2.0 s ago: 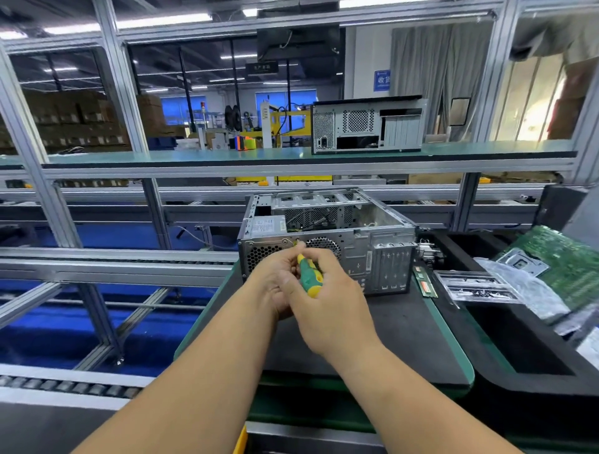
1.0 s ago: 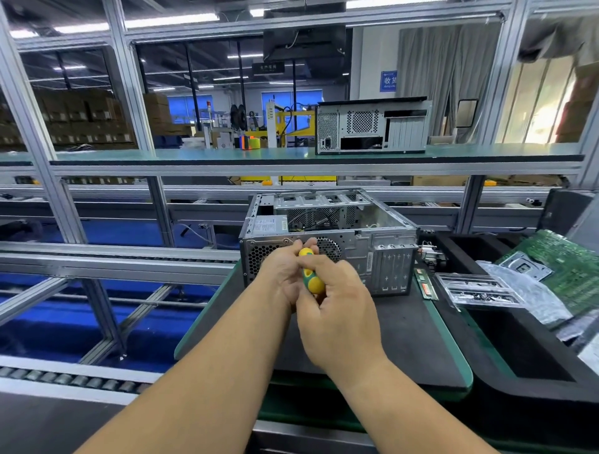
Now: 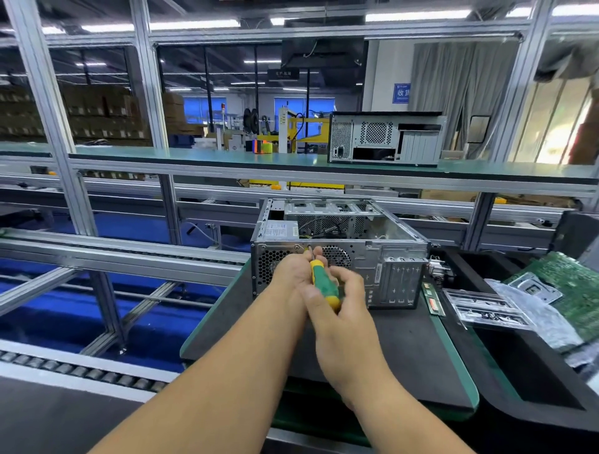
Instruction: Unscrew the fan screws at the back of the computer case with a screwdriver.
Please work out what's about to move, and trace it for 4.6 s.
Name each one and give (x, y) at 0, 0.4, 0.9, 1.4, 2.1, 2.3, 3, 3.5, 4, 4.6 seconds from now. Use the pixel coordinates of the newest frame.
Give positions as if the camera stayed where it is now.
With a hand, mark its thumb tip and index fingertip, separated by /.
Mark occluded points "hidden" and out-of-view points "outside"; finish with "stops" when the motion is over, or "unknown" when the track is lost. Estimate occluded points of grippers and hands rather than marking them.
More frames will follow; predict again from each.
green and yellow screwdriver: (324, 283) (321, 282) (324, 284) (325, 283) (330, 282) (334, 282) (331, 285) (326, 287) (327, 287) (360, 290)
right hand: (306, 288)/(318, 269) (307, 301)/(305, 277) (310, 298)/(315, 278) (321, 304)/(312, 284) (317, 300)/(339, 273) (319, 292)/(331, 278) (311, 293)/(330, 272) (311, 307)/(326, 274) (312, 305)/(323, 274) (344, 304)/(367, 280)

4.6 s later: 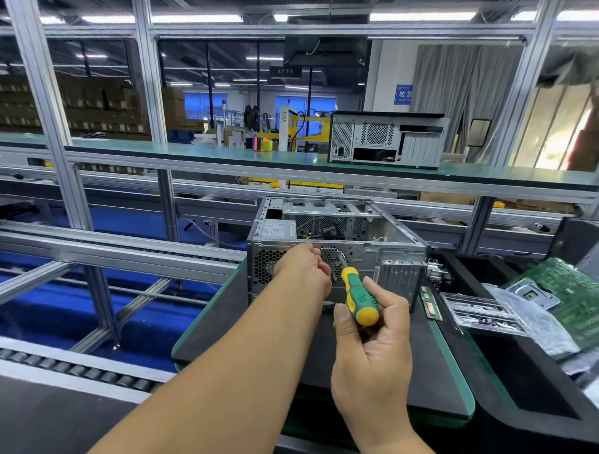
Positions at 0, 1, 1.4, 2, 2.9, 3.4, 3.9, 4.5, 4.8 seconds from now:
green and yellow screwdriver: (358, 294) (352, 306) (305, 329) (313, 331) (311, 335) (313, 334) (312, 335) (325, 329) (319, 331)
left hand: (315, 247)/(316, 246) (302, 297)/(301, 284) (301, 301)/(312, 301) (305, 294)/(318, 295) (304, 289)/(317, 295) (310, 288)/(315, 299) (308, 289)/(316, 298) (307, 289)/(318, 296) (314, 286)/(316, 298)
right hand: (341, 308)/(365, 284) (339, 319)/(357, 294) (293, 347)/(300, 322) (301, 348)/(309, 328) (292, 346)/(312, 332) (313, 358)/(305, 337) (285, 347)/(312, 326) (306, 333)/(322, 325) (309, 344)/(309, 325)

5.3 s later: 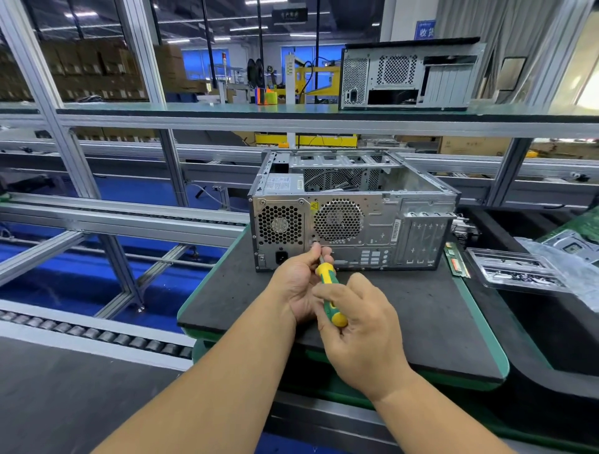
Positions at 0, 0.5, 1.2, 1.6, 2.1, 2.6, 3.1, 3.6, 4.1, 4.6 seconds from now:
green and yellow screwdriver: (330, 291) (331, 291) (337, 289) (315, 276) (313, 308) (324, 295) (325, 296) (323, 286) (323, 292) (326, 292)
left hand: (320, 246)/(331, 253) (317, 248)/(331, 254) (315, 248)/(332, 261) (306, 252)/(348, 268) (312, 295)/(328, 308) (312, 278)/(337, 299) (316, 281)/(340, 301) (345, 278)/(329, 298) (317, 280)/(351, 279) (319, 271)/(346, 280)
right hand: (317, 303)/(317, 290) (326, 308)/(317, 291) (331, 306)/(319, 282) (316, 292)/(313, 269) (344, 275)/(310, 268) (315, 188)/(334, 197) stops

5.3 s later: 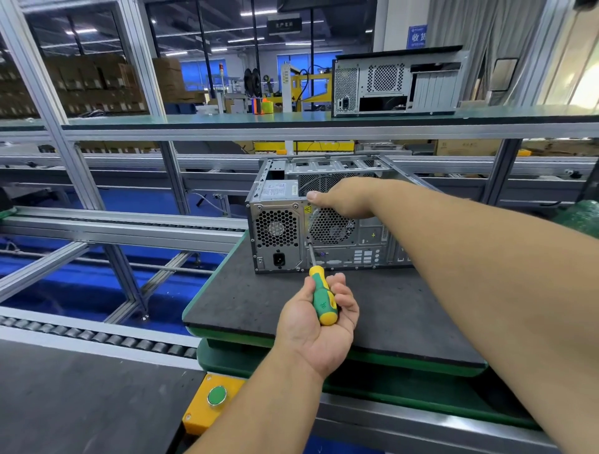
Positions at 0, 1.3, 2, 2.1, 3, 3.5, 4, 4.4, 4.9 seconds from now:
left hand: (317, 275)/(346, 278) (326, 275)/(328, 276) (329, 271)/(330, 280) (325, 275)/(331, 284) (320, 272)/(343, 274) (327, 262)/(341, 276) (316, 259)/(337, 276) (307, 275)/(339, 281) (316, 277)/(342, 275)
right hand: (307, 192)/(329, 197) (306, 192)/(325, 199) (306, 192)/(325, 200) (306, 191)/(325, 200) (306, 192)/(329, 198) (306, 192)/(329, 199) (313, 188)/(331, 193) (351, 193)/(339, 199) (338, 192)/(330, 195)

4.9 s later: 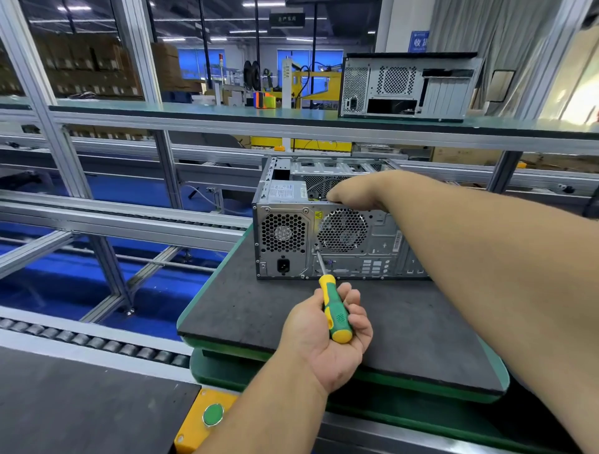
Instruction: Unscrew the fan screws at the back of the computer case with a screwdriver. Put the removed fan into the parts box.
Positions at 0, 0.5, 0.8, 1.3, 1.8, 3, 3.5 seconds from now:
green and yellow screwdriver: (334, 305) (329, 303) (332, 305) (341, 302) (339, 302) (343, 304) (353, 306)
black cooling fan: (343, 229) (344, 227) (345, 182) (524, 185) outside (529, 343) (537, 343)
left hand: (326, 289)/(355, 289) (325, 286)/(350, 287) (328, 286)/(353, 284) (335, 285)/(357, 282) (338, 286)/(356, 285) (339, 283)/(356, 288) (346, 277)/(365, 289)
right hand: (351, 198)/(343, 200) (337, 208)/(334, 218) (364, 156)/(354, 166) (565, 202)/(522, 190) outside (571, 348)/(568, 325) (369, 320)/(373, 302)

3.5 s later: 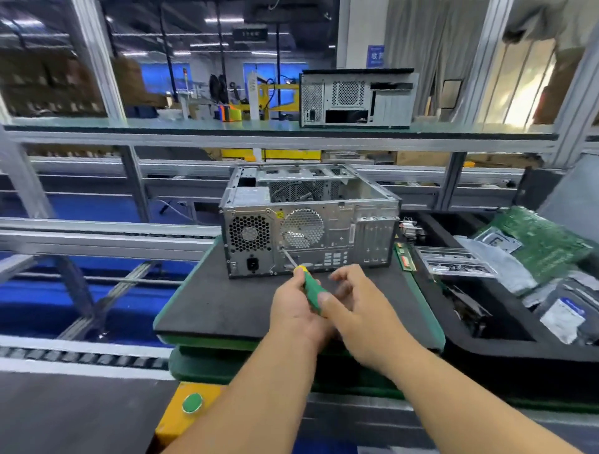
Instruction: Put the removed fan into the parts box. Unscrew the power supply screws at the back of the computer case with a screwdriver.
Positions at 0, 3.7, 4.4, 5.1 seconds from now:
green and yellow screwdriver: (312, 289) (373, 289) (242, 296) (239, 278)
left hand: (306, 267)/(322, 275) (355, 246)/(370, 243) (229, 271)/(237, 264) (237, 279)/(235, 247)
right hand: (323, 297)/(327, 284) (375, 292)/(376, 289) (232, 293)/(233, 286) (231, 274)/(221, 264)

